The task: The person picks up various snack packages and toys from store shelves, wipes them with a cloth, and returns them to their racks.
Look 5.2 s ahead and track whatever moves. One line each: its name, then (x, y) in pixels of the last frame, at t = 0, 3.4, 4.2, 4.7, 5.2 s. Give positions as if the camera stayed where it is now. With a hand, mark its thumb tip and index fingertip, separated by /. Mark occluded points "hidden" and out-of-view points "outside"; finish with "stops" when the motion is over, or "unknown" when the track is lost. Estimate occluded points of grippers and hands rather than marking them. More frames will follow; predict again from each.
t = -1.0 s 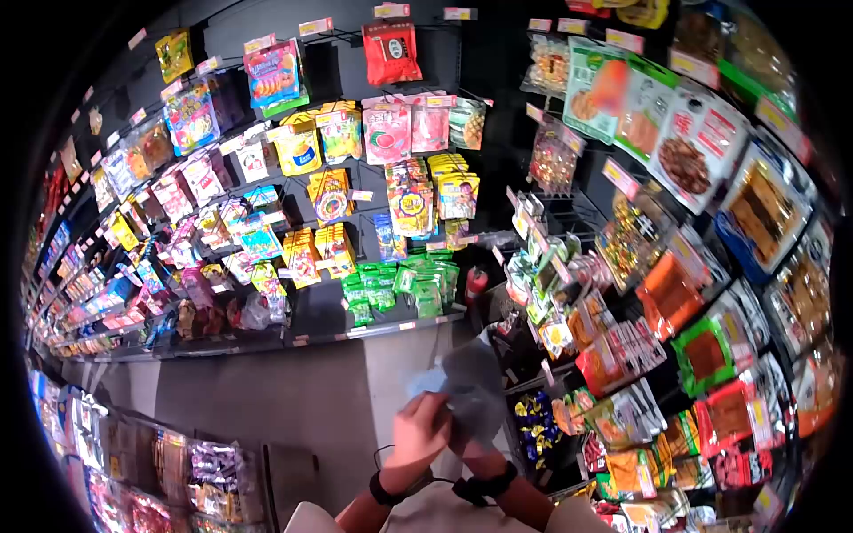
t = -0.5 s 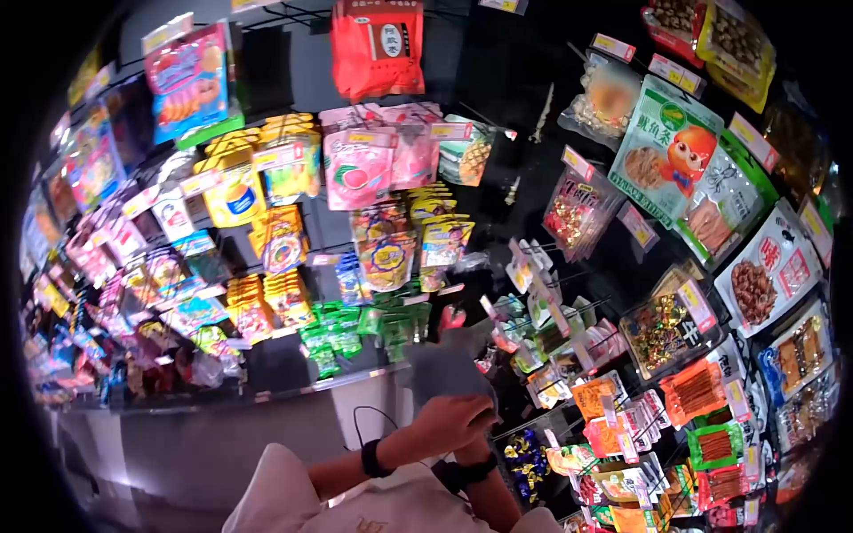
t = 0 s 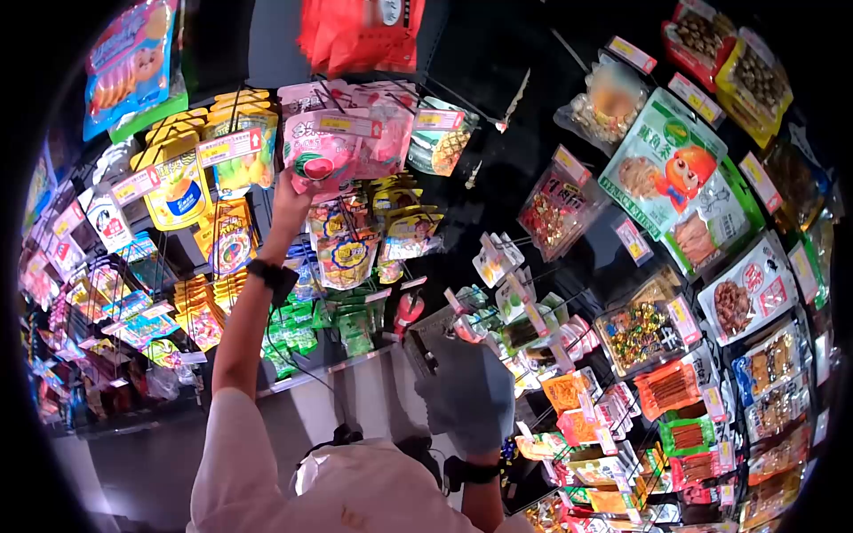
pink watermelon candy bag: (321, 152) (415, 363) (438, 379) (442, 390) (413, 348)
gray cleaning cloth: (469, 389) (437, 416) (475, 433) (476, 437) (420, 410)
left hand: (314, 178)/(293, 162) (414, 376)/(427, 366) (418, 414)/(419, 388) (426, 411)/(430, 390) (405, 400)/(406, 386)
right hand: (444, 382)/(456, 353) (419, 384)/(439, 364) (456, 412)/(458, 418) (474, 407)/(479, 398) (401, 408)/(419, 381)

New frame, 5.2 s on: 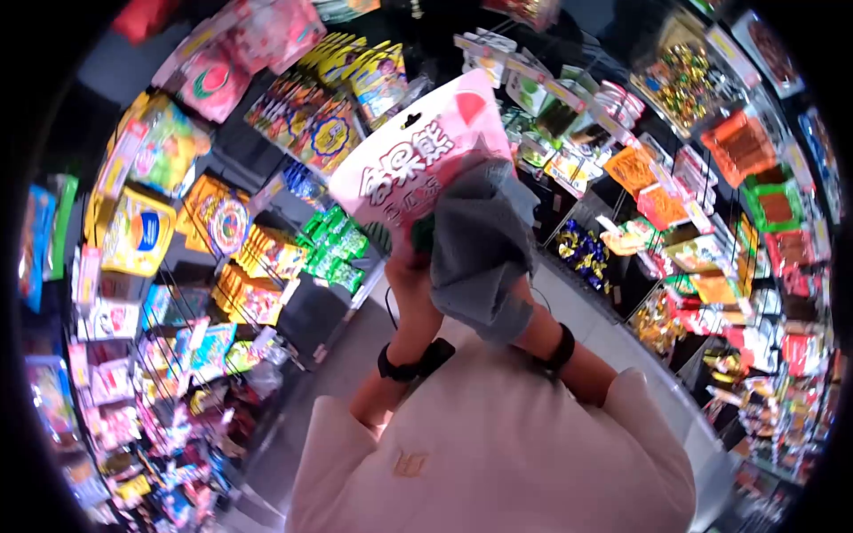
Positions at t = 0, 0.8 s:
pink watermelon candy bag: (420, 173) (299, 120)
gray cleaning cloth: (481, 244) (468, 178)
left hand: (451, 242)/(443, 224) (320, 149)/(308, 140)
right hand: (457, 254)/(460, 209) (458, 199)/(462, 178)

